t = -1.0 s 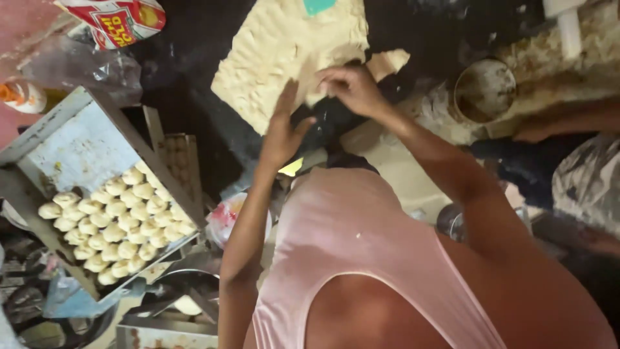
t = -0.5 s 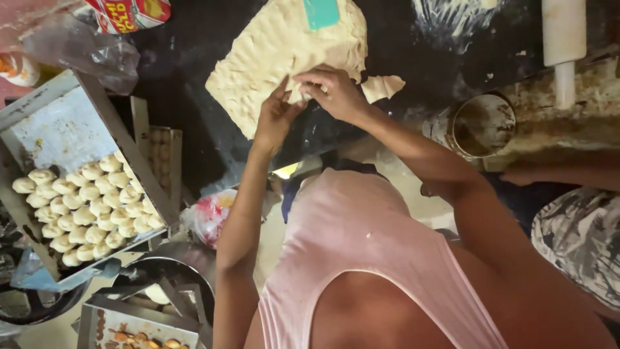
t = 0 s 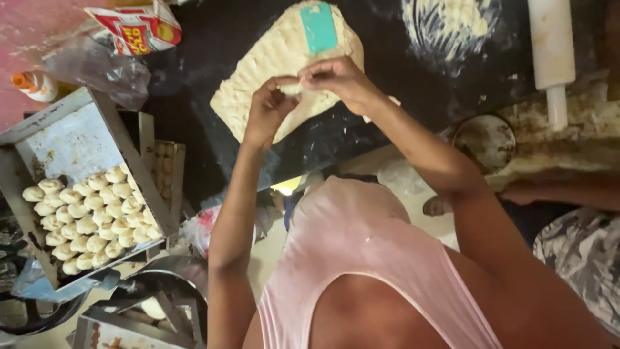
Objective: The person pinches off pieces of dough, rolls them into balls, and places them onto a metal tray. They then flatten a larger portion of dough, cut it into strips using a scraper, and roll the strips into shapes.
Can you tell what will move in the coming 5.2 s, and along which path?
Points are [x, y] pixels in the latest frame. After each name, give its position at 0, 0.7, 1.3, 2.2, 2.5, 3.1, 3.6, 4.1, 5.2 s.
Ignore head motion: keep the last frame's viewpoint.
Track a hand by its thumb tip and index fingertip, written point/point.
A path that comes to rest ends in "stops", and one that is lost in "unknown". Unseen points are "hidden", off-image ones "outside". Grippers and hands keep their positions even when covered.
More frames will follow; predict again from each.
small dough ball: [291, 87] [226, 115] outside [40, 215] [79, 209] stops
small dough ball: hidden hidden hidden hidden hidden [239, 114] [270, 116] [271, 109] [237, 153]
flat dough scrap: [393, 102] [393, 102] [393, 102] [393, 102] [351, 118] [397, 142] stops
left hand: [296, 100]/[298, 84] [261, 111]/[262, 84] [70, 221]/[9, 220] outside [128, 147]/[91, 116] [241, 122]/[236, 111] [279, 130]/[268, 113] [273, 125]/[272, 107] [237, 166]/[240, 143]
right hand: [306, 87]/[301, 74] [262, 101]/[248, 70] [34, 160]/[24, 156] [336, 136]/[337, 127] [350, 117]/[347, 107] [315, 104]/[312, 95] [281, 118]/[279, 101] [280, 117]/[275, 88] [244, 153]/[230, 130]

